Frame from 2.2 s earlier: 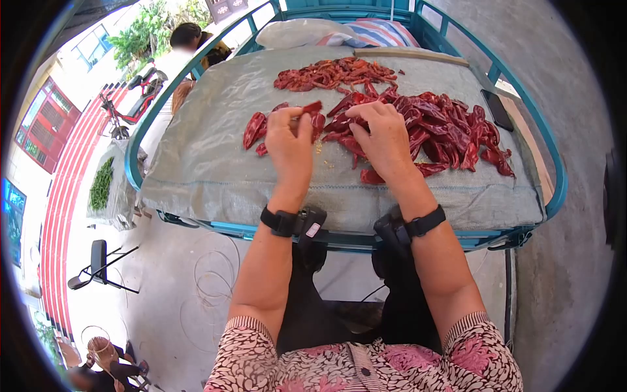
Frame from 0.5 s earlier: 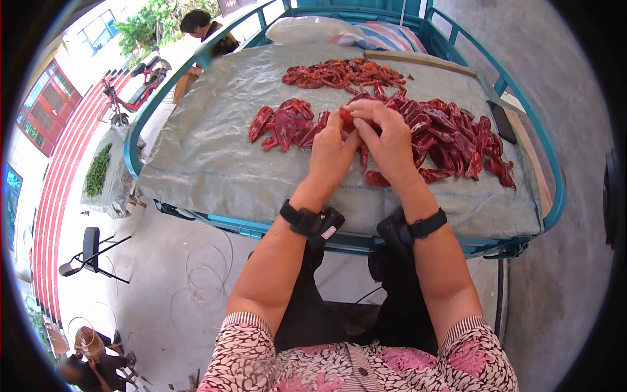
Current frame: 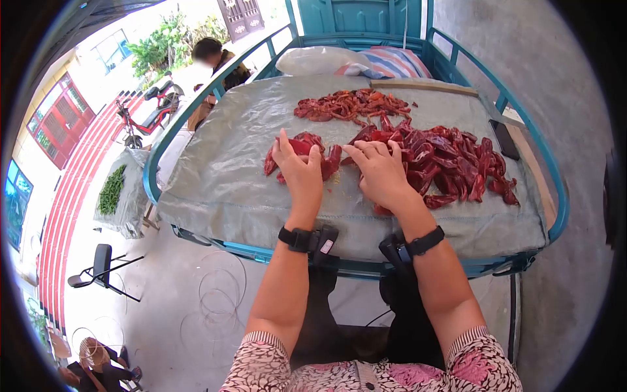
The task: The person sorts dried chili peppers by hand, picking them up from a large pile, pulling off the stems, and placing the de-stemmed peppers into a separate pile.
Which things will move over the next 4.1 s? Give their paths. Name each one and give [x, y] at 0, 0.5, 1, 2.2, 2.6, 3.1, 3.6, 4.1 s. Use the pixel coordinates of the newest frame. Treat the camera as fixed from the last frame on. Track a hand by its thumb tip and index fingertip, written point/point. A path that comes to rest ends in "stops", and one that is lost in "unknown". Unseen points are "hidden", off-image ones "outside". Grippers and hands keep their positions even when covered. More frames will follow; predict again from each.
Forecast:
small dried red chili: hidden [353, 167] [345, 148] hidden hidden hidden hidden hidden
long dried red chili: hidden hidden hidden [351, 142] [333, 142] [324, 147] hidden hidden
glossy dark red chili: hidden hidden hidden hidden hidden [356, 136] [356, 130] [334, 137]
left hand: [313, 147]/[281, 129] [330, 156]/[331, 142] [344, 156]/[338, 140] [312, 151]/[304, 141] [336, 150]/[323, 135] [322, 153]/[310, 141] [337, 149]/[330, 134] [342, 142]/[331, 135]
right hand: [364, 174]/[349, 148] [364, 166]/[353, 158] [363, 148]/[356, 141] [359, 149]/[351, 144] [341, 132]/[342, 115] [366, 150]/[355, 128] [371, 124]/[363, 115] [379, 121]/[371, 123]

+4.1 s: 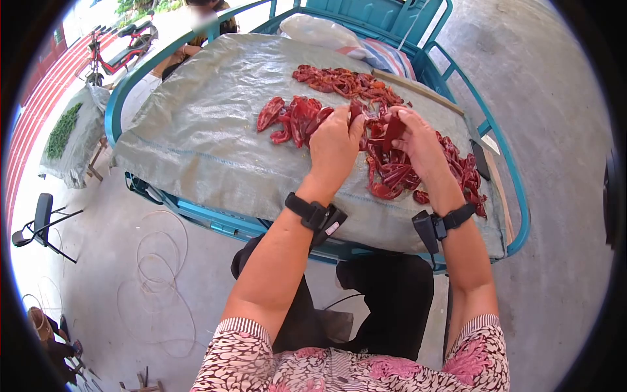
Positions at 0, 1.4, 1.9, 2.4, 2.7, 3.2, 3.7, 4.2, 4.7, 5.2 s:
broad dried red chili: [394, 130] [351, 152] [360, 124] [365, 124] [355, 122] hidden hidden hidden hidden hidden
dried red chili: hidden hidden hidden hidden hidden hidden [378, 136] [366, 127] stops
left hand: [363, 119]/[350, 108] [323, 123]/[312, 115] [359, 132]/[356, 123] [370, 139]/[359, 119] [362, 133]/[346, 109] [356, 136]/[350, 127] [363, 157]/[366, 143] [355, 147]/[355, 136] [354, 144]/[367, 135] [352, 147]/[367, 142]
right hand: [403, 110]/[391, 110] [384, 143]/[377, 120] [389, 122]/[388, 117] [409, 136]/[410, 126] [429, 114]/[433, 102] [388, 138]/[383, 131] [384, 140]/[378, 137] [382, 138]/[384, 116] [372, 145]/[370, 134] [384, 158]/[381, 146]

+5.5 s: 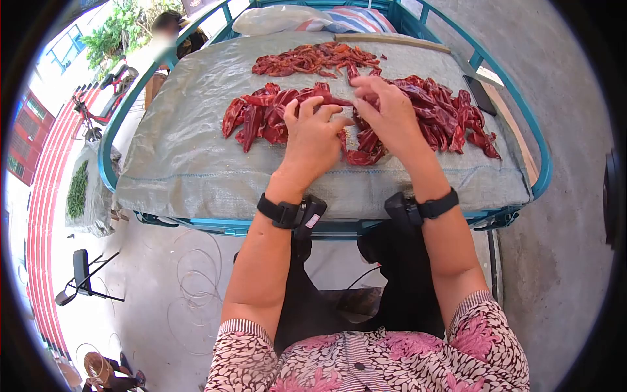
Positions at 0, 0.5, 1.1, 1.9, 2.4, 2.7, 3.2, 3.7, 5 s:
pointed dark red chili: hidden hidden [365, 139] [373, 134] [360, 114] [309, 100] hidden hidden hidden
dark red dried chili: hidden hidden hidden hidden hidden [364, 110] [373, 99] [294, 93] hidden
left hand: [331, 133]/[346, 127] [340, 120]/[343, 108] [314, 105]/[304, 94] [324, 108]/[323, 99] [357, 126]/[353, 98] [316, 108]/[300, 84] [336, 117]/[332, 86] [307, 96]/[283, 74] [332, 128]/[325, 95]
right hand: [356, 106]/[357, 88] [364, 138]/[364, 125] [364, 128]/[373, 110] [384, 139]/[382, 122] [373, 117]/[372, 106] [364, 118]/[368, 101] [367, 104]/[370, 90] [373, 104]/[377, 86] [362, 89]/[358, 80]

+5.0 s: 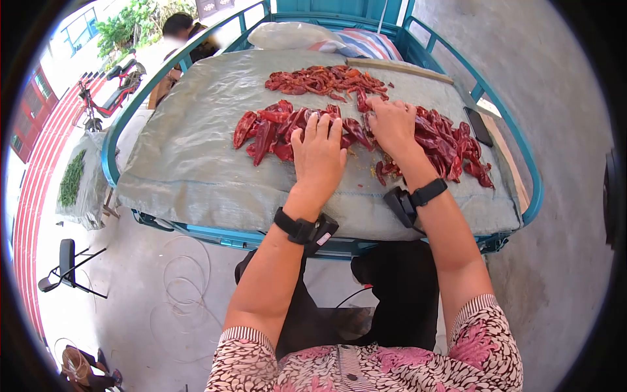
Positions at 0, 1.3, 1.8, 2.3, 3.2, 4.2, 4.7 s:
dark red dried chili: hidden hidden hidden hidden hidden [391, 105] [392, 144]
left hand: [341, 151]/[338, 119] [354, 148]/[340, 120] [352, 148]/[341, 121] [351, 149]/[341, 121] [351, 151]/[342, 122] [353, 152]/[342, 121] [363, 145]/[360, 122]
right hand: [371, 116]/[369, 107] [363, 99]/[365, 95] [384, 121]/[384, 109] [382, 87]/[382, 85] [365, 108]/[367, 105] [388, 114]/[391, 97] [403, 153]/[402, 138]

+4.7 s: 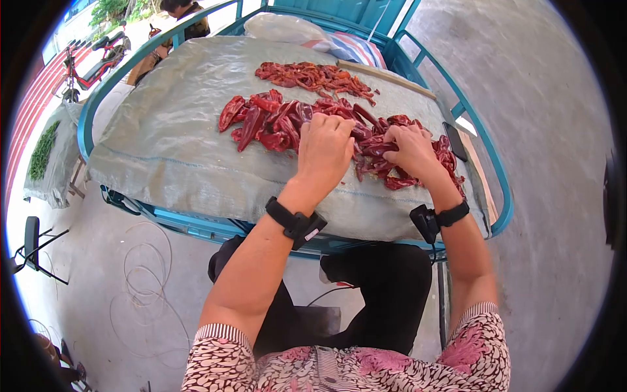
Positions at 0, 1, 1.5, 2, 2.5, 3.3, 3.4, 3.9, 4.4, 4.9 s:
long dried red chili: hidden [381, 164] [383, 163] [363, 126] [359, 128] hidden hidden hidden hidden hidden
large tapered red chili: hidden hidden hidden hidden hidden hidden hidden hidden [395, 163] [385, 145]
left hand: [352, 143]/[353, 121] [349, 137]/[358, 116] [369, 151]/[373, 139] [359, 139]/[359, 120] [352, 137]/[353, 125] [372, 148]/[367, 118] [370, 151]/[369, 124] [373, 151]/[379, 131] [364, 136]/[381, 121] [374, 148]/[389, 132]
right hand: [387, 156]/[388, 143] [394, 131]/[394, 123] [403, 165]/[396, 152] [379, 154]/[387, 139] [384, 149]/[387, 145] [399, 171]/[404, 153] [398, 171]/[403, 155] [402, 156]/[408, 150] [395, 164]/[393, 150] [399, 151]/[404, 143]

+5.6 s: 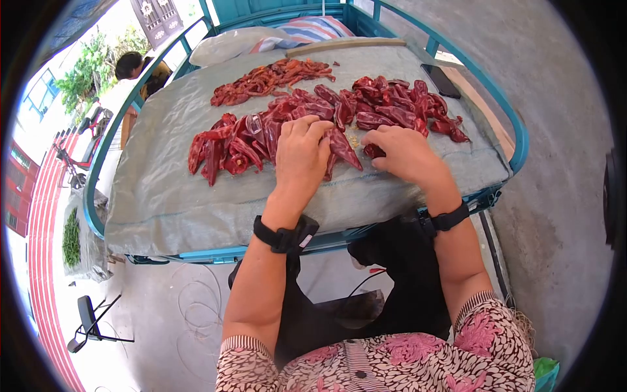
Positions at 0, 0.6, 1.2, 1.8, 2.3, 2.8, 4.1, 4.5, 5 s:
dark red dried chili: [373, 150] [319, 121] hidden hidden hidden hidden hidden hidden hidden
wide dark red chili: hidden hidden hidden [345, 101] [321, 130] [309, 125] [275, 112] stops
plump dark red chili: hidden hidden hidden hidden [368, 106] [362, 111] [345, 123] hidden hidden
broad pointed red chili: hidden hidden hidden hidden hidden hidden hidden [347, 95] [316, 110]
left hand: [327, 141]/[329, 122] [327, 134]/[307, 99] [325, 135]/[321, 110] [338, 138]/[329, 111] [327, 134]/[316, 111] [307, 127]/[298, 113] [341, 132]/[337, 114] [343, 128]/[328, 98] [325, 124]/[310, 100]
right hand: [378, 158]/[369, 142] [375, 121]/[376, 96] [381, 131]/[379, 115] [341, 116]/[344, 106] [362, 115]/[374, 99] [360, 116]/[371, 103] [349, 120]/[349, 112] [356, 103]/[359, 92] [379, 97]/[380, 88]

